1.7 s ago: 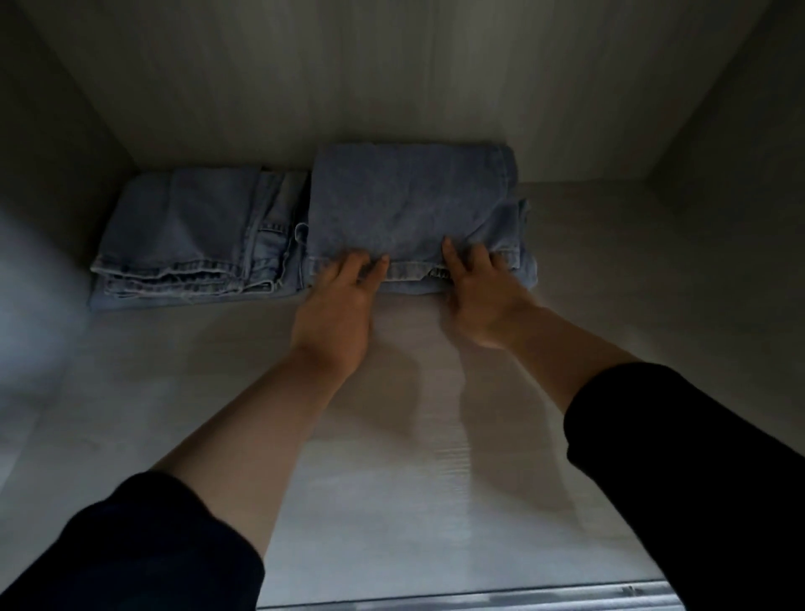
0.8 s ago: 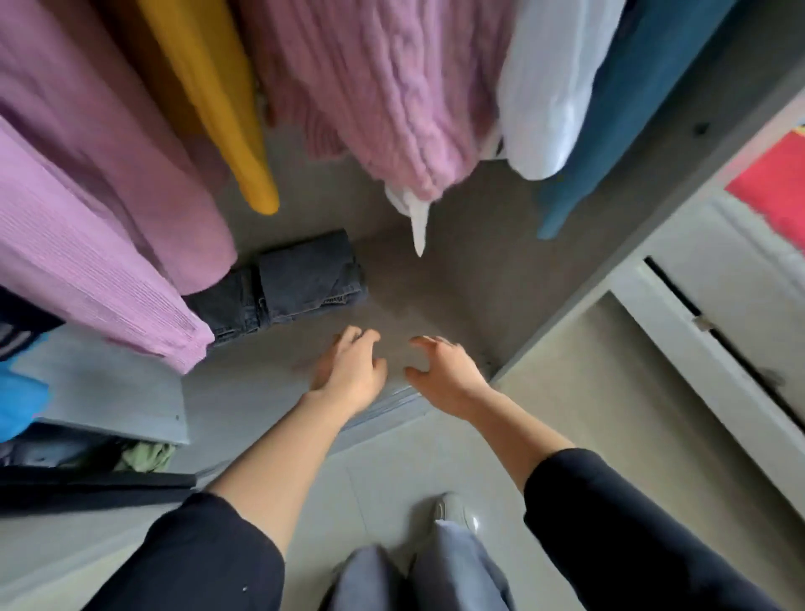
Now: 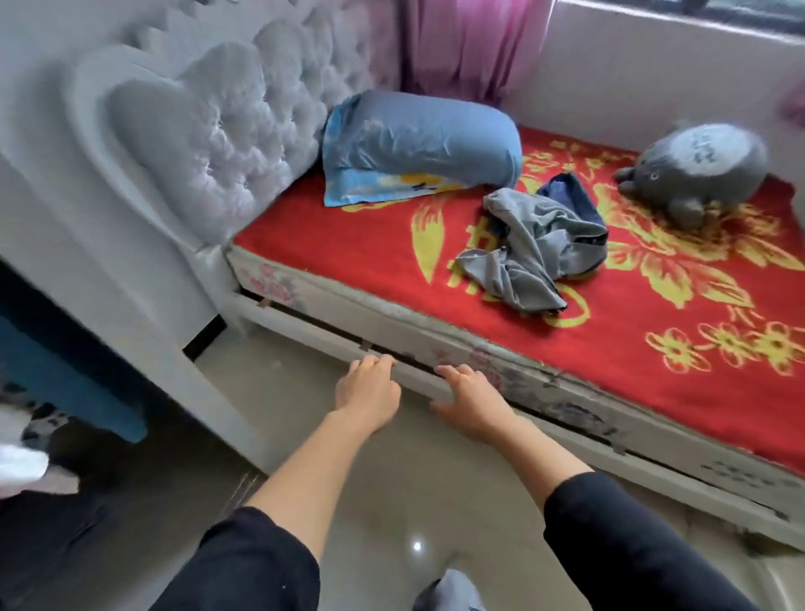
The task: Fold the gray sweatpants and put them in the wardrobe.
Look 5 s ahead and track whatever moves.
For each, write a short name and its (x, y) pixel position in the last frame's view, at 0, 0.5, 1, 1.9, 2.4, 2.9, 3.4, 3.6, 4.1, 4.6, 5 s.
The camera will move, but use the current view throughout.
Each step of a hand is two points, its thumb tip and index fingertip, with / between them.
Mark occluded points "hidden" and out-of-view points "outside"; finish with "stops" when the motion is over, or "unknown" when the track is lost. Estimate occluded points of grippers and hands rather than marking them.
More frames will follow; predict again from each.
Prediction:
gray sweatpants: (531, 249) (531, 249) (531, 249) (537, 248) (563, 268) (560, 271) (600, 219) (620, 191) (702, 134) outside outside
left hand: (387, 375)/(391, 357) (546, 290)/(540, 282) (553, 225)/(549, 225) (525, 225)/(530, 213) (557, 248)/(567, 241) (552, 232)/(548, 227) (627, 165)/(641, 161) (676, 117)/(693, 113) outside outside outside
right hand: (432, 402)/(437, 365) (594, 305)/(598, 286) (596, 236)/(596, 230) (568, 249)/(573, 247) (584, 233)/(583, 234) (572, 247)/(573, 240) (639, 193)/(644, 191) (638, 165)/(640, 177) (724, 112)/(725, 125) outside outside

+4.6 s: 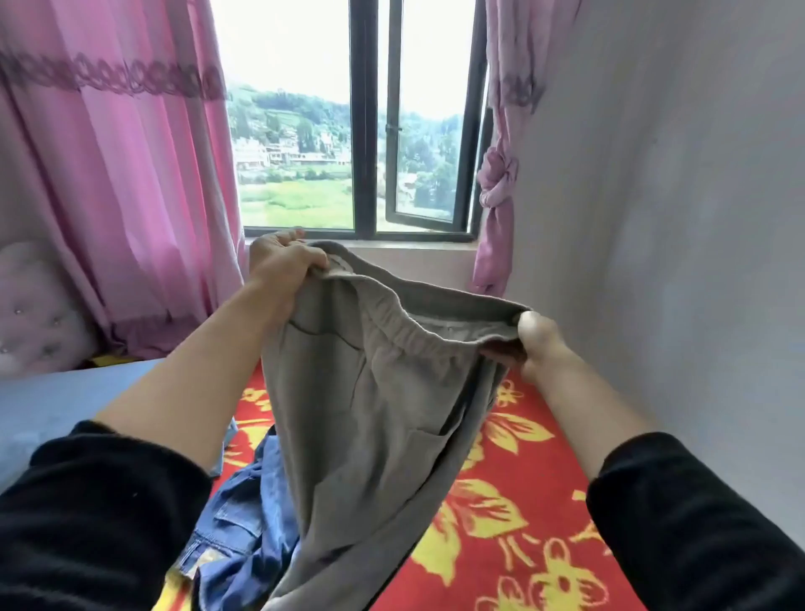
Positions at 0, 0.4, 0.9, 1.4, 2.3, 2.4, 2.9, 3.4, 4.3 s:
gray sweatpants: (371, 422) (495, 389) (498, 405) (473, 323) (452, 470) (444, 522) outside outside outside
left hand: (328, 264)/(308, 238) (371, 201)/(352, 189) (381, 272)/(385, 280) (379, 216)/(393, 219) (347, 452)/(360, 442) (340, 542)/(348, 530) outside outside outside
right hand: (511, 326)/(490, 314) (646, 218)/(655, 205) (596, 272)/(573, 323) (541, 218)/(530, 215) (538, 431)/(518, 430) (549, 507)/(541, 513) outside outside outside

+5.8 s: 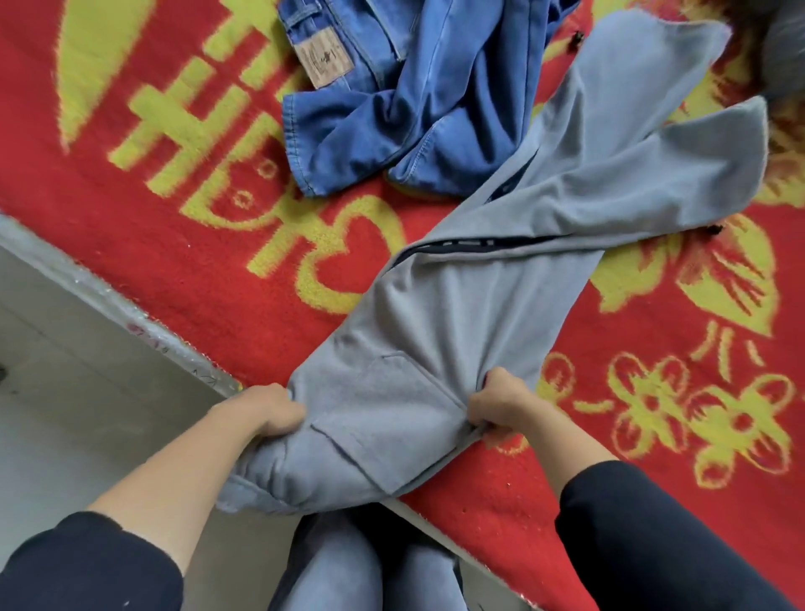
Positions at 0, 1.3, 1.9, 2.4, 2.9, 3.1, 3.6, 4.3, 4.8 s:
gray sweatpants: (465, 302) (518, 239) (476, 280) (456, 319) (421, 413) (419, 427) (528, 327) (550, 237) (542, 222)
left hand: (291, 404)/(274, 405) (461, 185)/(457, 210) (380, 334)/(372, 336) (305, 409)/(303, 424) (260, 586)/(258, 558) (293, 545)/(286, 534) (511, 255)/(533, 276) (563, 189)/(558, 139) (421, 302)/(457, 283)
right hand: (481, 412)/(482, 409) (584, 96)/(597, 78) (472, 326)/(498, 278) (393, 454)/(423, 466) (342, 607)/(352, 572) (382, 566)/(378, 544) (603, 355)/(614, 365) (617, 226)/(628, 213) (521, 372)/(515, 347)

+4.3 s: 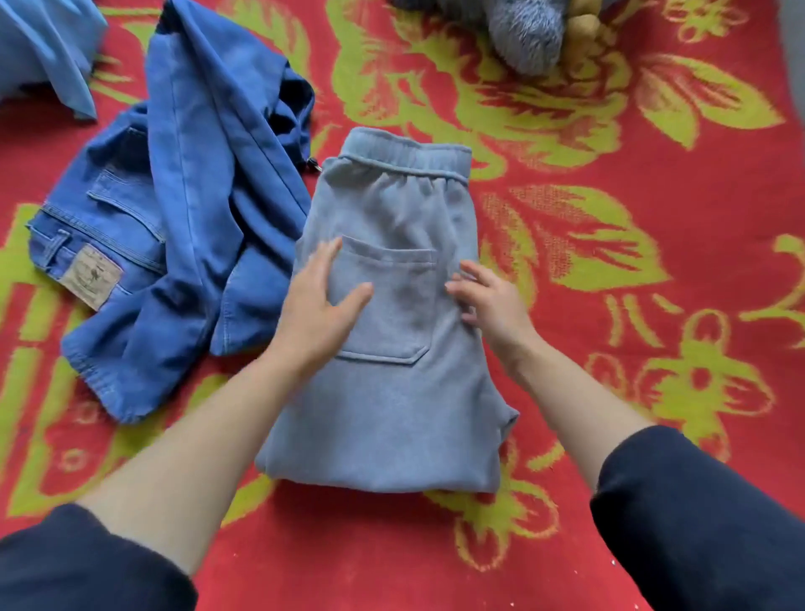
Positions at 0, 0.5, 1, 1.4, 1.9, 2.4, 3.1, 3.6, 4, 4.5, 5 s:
gray sweatpants: (392, 328) (385, 309) (391, 382) outside (410, 571) (411, 513) (390, 555) outside hidden hidden hidden
left hand: (369, 283)/(341, 237) (302, 469)/(337, 416) (298, 512)/(317, 513) outside (312, 509)/(340, 490) (382, 454)/(382, 399) (350, 503)/(349, 463) outside unknown
right hand: (446, 285)/(456, 258) (448, 477)/(435, 442) (475, 505)/(483, 533) outside (514, 493)/(507, 492) (443, 455)/(439, 389) (422, 499)/(429, 462) outside unknown

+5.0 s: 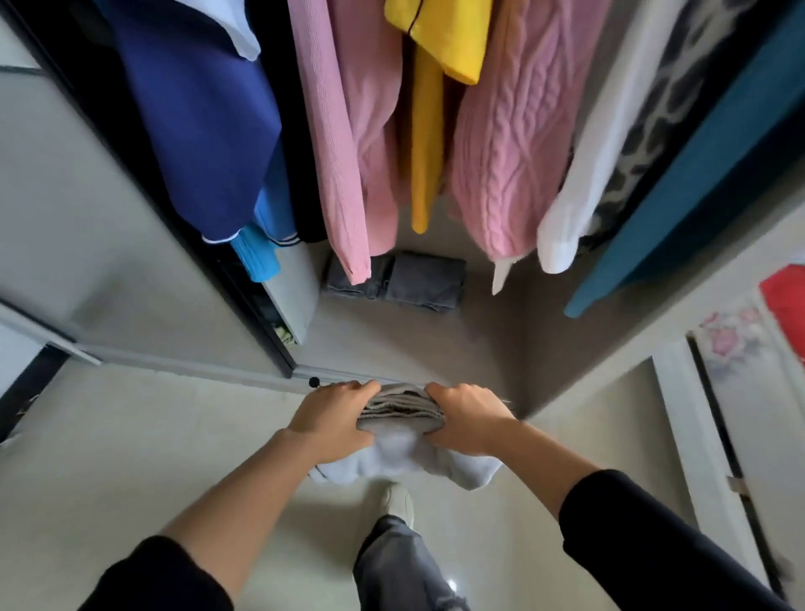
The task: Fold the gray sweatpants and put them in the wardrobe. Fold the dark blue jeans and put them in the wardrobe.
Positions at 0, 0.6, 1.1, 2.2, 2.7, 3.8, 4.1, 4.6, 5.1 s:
gray sweatpants: (402, 438) (352, 334) (348, 323) (339, 317) (339, 317) hidden hidden hidden hidden
left hand: (363, 429)/(369, 401) (333, 328)/(336, 311) (321, 358)/(328, 334) (349, 311)/(366, 286) (671, 456)/(681, 419) outside outside outside outside
right hand: (429, 427)/(431, 403) (362, 329)/(361, 316) (368, 349)/(357, 337) (397, 331)/(419, 298) (727, 546)/(782, 499) unknown

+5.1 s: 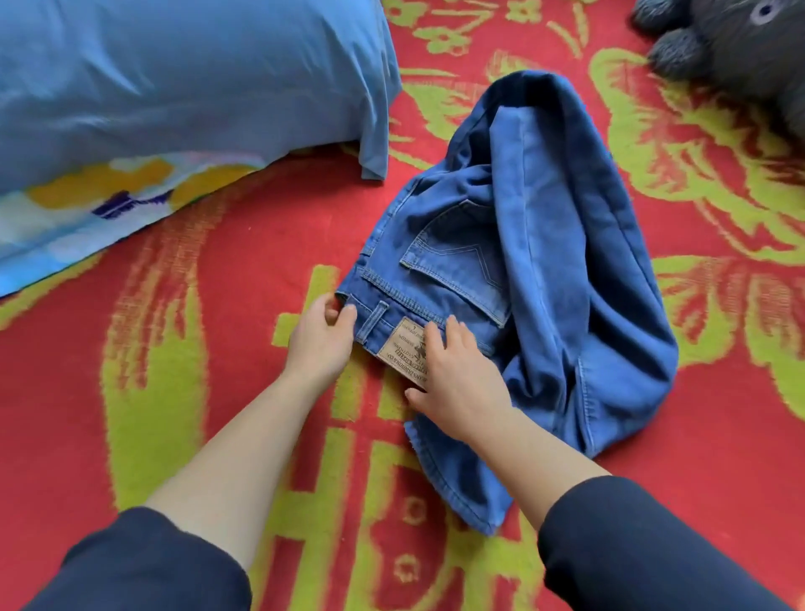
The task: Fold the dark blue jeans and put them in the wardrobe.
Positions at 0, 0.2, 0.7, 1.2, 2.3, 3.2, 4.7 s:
dark blue jeans: (516, 290) (518, 284) (504, 334) (541, 547) hidden hidden (659, 504)
left hand: (352, 303)/(338, 293) (352, 280)/(362, 293) (378, 440)/(370, 464) outside unknown
right hand: (407, 388)/(430, 321) (406, 366)/(427, 328) (517, 434)/(517, 426) outside unknown

